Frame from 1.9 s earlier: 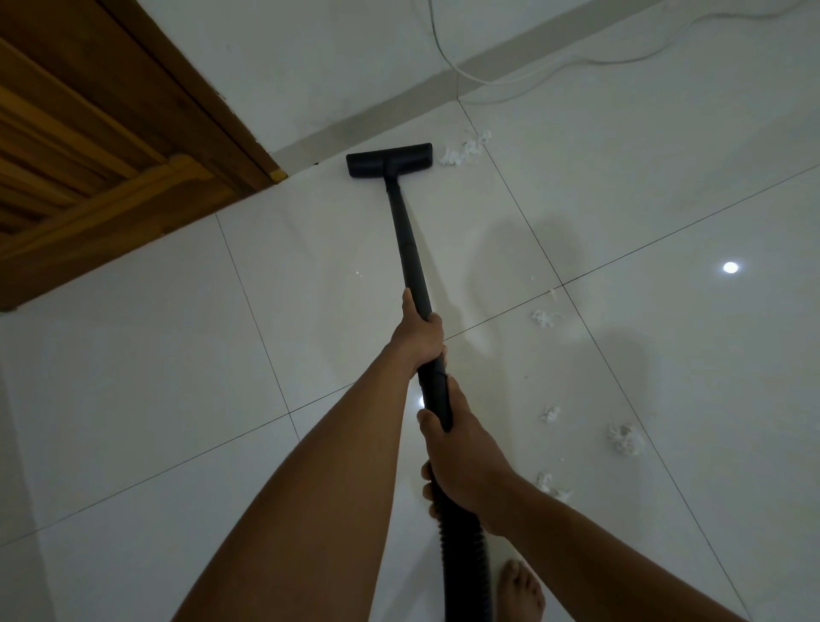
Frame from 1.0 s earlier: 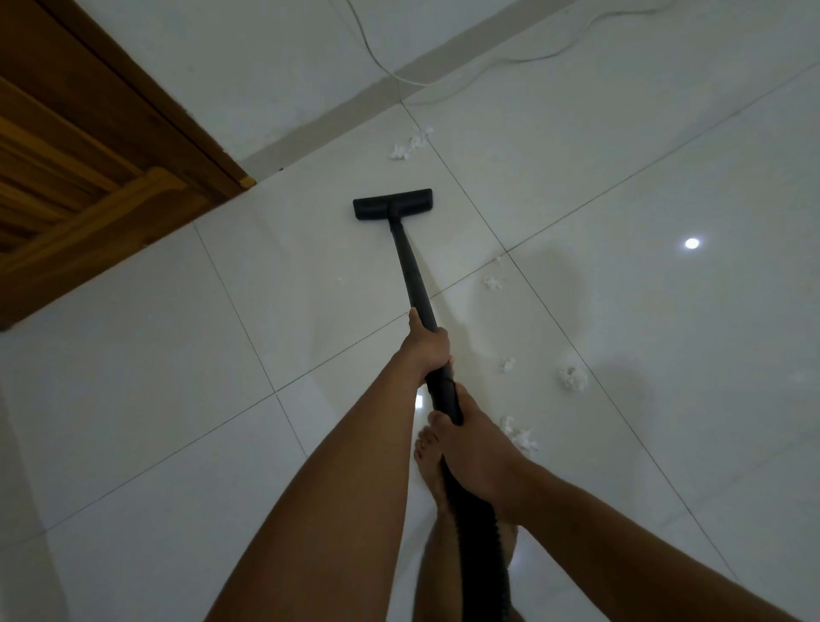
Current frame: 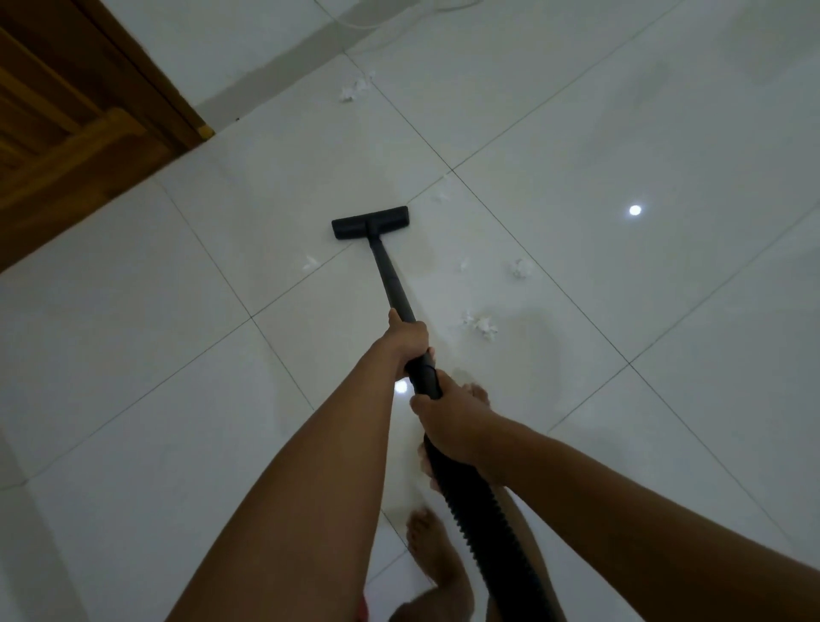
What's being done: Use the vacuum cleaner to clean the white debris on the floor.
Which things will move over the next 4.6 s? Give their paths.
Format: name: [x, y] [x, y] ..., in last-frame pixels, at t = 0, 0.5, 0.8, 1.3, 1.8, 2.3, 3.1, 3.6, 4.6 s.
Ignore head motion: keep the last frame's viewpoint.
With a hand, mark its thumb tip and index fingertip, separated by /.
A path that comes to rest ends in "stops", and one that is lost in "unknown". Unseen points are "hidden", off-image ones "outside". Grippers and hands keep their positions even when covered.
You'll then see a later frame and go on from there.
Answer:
black vacuum wand with floor nozzle and hose: [400, 303] [408, 431] [422, 519] outside outside outside [496, 555] [505, 506] [531, 495]
left hand: [419, 330]/[393, 309] [428, 459]/[402, 424] [441, 536]/[414, 494] outside outside outside [496, 578]/[477, 521] [502, 528]/[485, 477] [533, 521]/[507, 471]
right hand: [417, 404]/[417, 374] [423, 574]/[431, 526] outside outside outside outside outside outside/[499, 610] outside/[537, 604]

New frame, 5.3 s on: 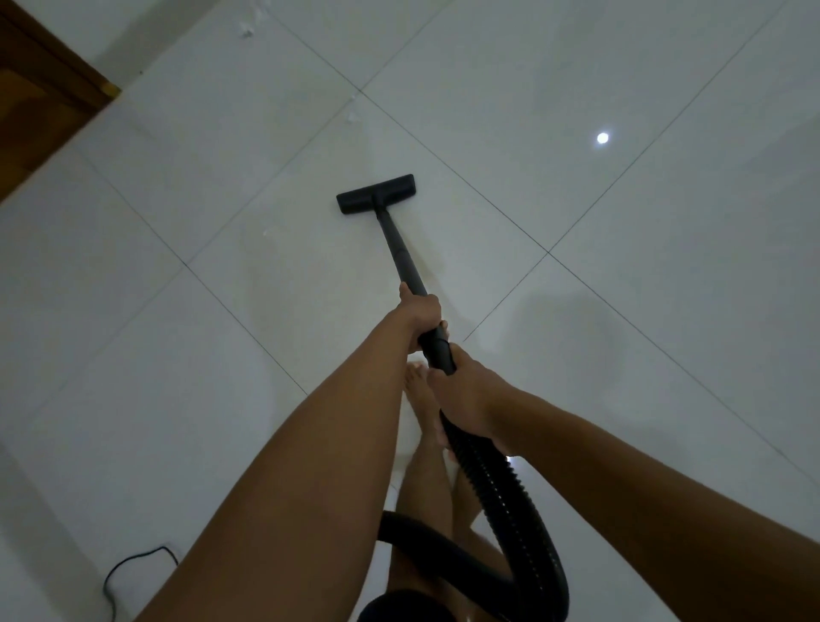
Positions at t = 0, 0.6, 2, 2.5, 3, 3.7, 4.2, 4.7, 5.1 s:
black vacuum wand with floor nozzle and hose: [413, 280] [369, 178] [352, 64] [323, 49] [292, 25] outside outside outside outside
left hand: [432, 305]/[405, 283] [392, 212]/[372, 200] [373, 104]/[353, 99] [352, 89]/[325, 92] [323, 67]/[298, 69] [278, 13]/[259, 15] outside outside outside
right hand: [428, 375]/[434, 348] [377, 251]/[386, 235] [368, 115]/[371, 110] [346, 84]/[347, 93] [309, 48]/[317, 51] outside outside outside outside

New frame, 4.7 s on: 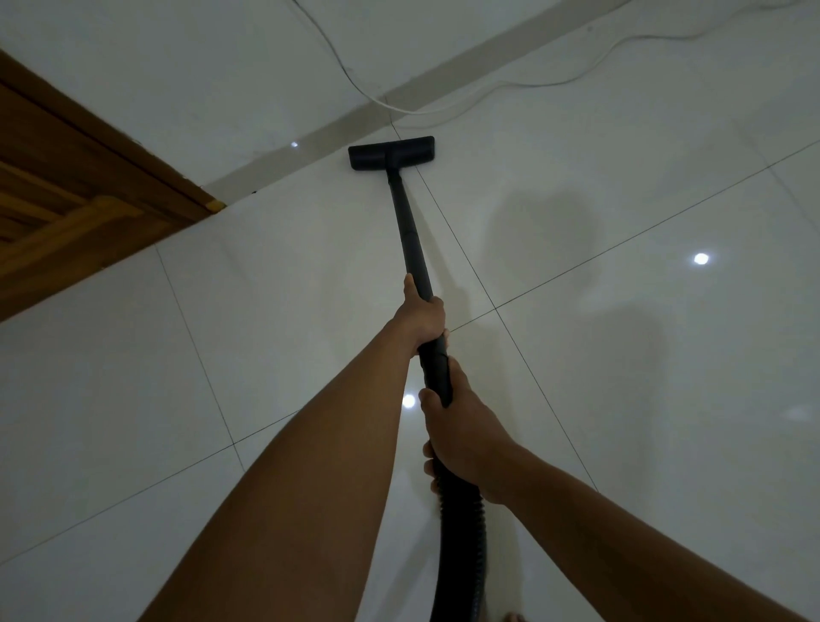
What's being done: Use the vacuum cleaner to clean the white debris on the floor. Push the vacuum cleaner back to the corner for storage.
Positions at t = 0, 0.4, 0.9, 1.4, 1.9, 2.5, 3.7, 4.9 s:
black vacuum wand with floor nozzle and hose: [418, 269] [408, 255] [404, 263] [406, 317] [405, 324] [405, 297] outside hidden
left hand: [434, 304]/[408, 275] [424, 292]/[402, 264] [421, 297]/[398, 268] [429, 354]/[401, 322] [429, 363]/[400, 327] [424, 329]/[399, 297] outside/[444, 590] outside
right hand: [421, 391]/[437, 356] [409, 375]/[424, 343] [402, 380]/[414, 348] [410, 468]/[422, 419] [414, 475]/[422, 429] [409, 428]/[419, 387] outside unknown

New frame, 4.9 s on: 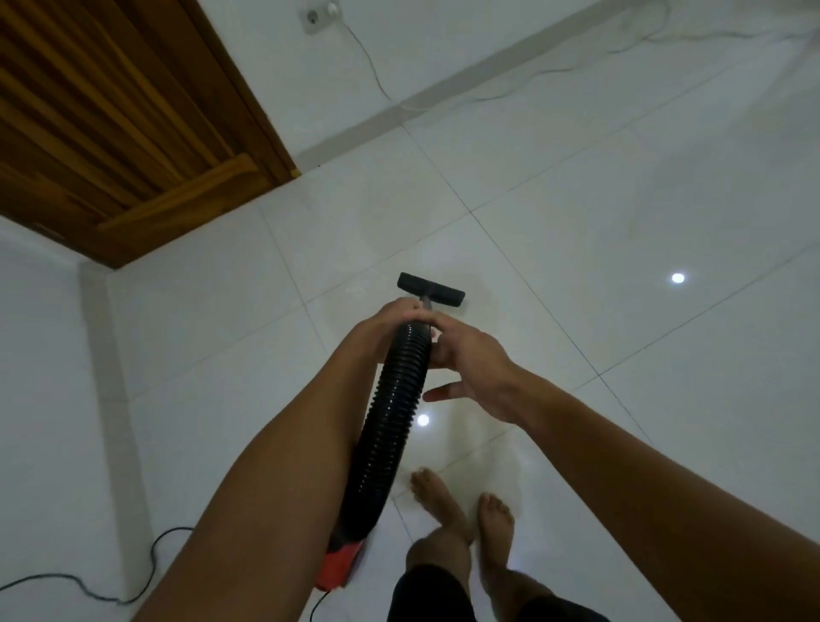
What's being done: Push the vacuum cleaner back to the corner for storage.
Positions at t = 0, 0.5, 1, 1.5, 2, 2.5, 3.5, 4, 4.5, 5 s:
black vacuum wand with floor nozzle and hose: [420, 321] [366, 350] [231, 416] [230, 416] [280, 389] [297, 429] [270, 447] [277, 442] [272, 447] [273, 450]
left hand: [428, 319]/[430, 323] [261, 500]/[263, 427] [265, 521]/[264, 466] [266, 452]/[258, 450] [285, 419]/[273, 410] [285, 442]/[270, 413] [303, 584]/[287, 528] [306, 580]/[290, 527] [292, 536]/[292, 520] [326, 517]/[319, 517]
right hand: [423, 341]/[402, 325] [325, 320]/[335, 303] [189, 407]/[191, 393] [159, 435]/[173, 399] [272, 491]/[312, 419] [291, 442]/[310, 417] [269, 479]/[285, 457] [270, 470]/[287, 448] [268, 478]/[285, 454] [266, 481]/[281, 457]

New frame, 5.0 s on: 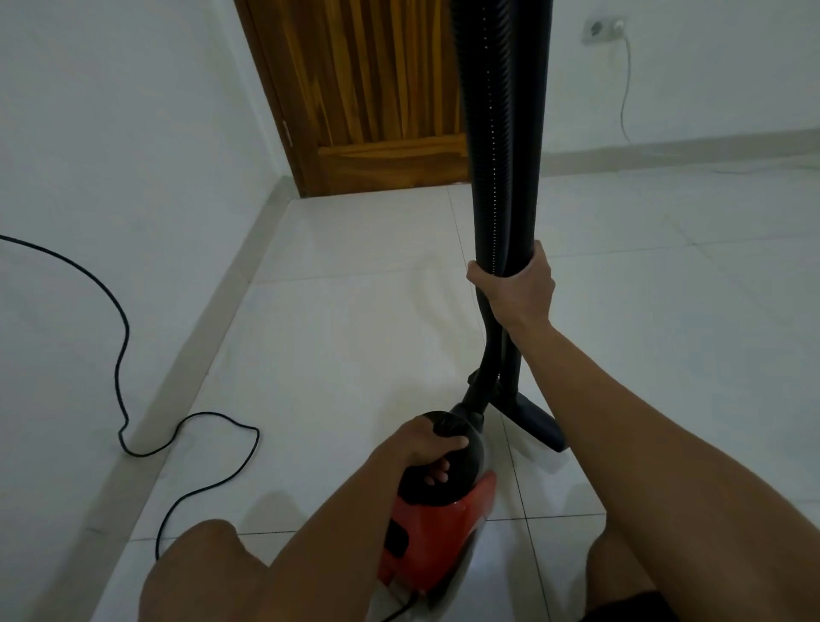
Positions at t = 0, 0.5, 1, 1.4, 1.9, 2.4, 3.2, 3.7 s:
black vacuum wand with floor nozzle and hose: [512, 212] [550, 73] outside outside outside outside [262, 56] [268, 93]
red and black vacuum canister: [433, 504] [411, 457] [217, 99] [236, 76] [259, 29] [224, 36] [274, 184] [287, 202]
left hand: [464, 443]/[445, 446] [449, 367]/[431, 368] outside outside outside outside [275, 151]/[271, 157] [284, 166]/[281, 177]
right hand: [467, 267]/[501, 249] [485, 113]/[530, 103] outside outside outside outside [251, 67]/[256, 63] [257, 102]/[265, 95]

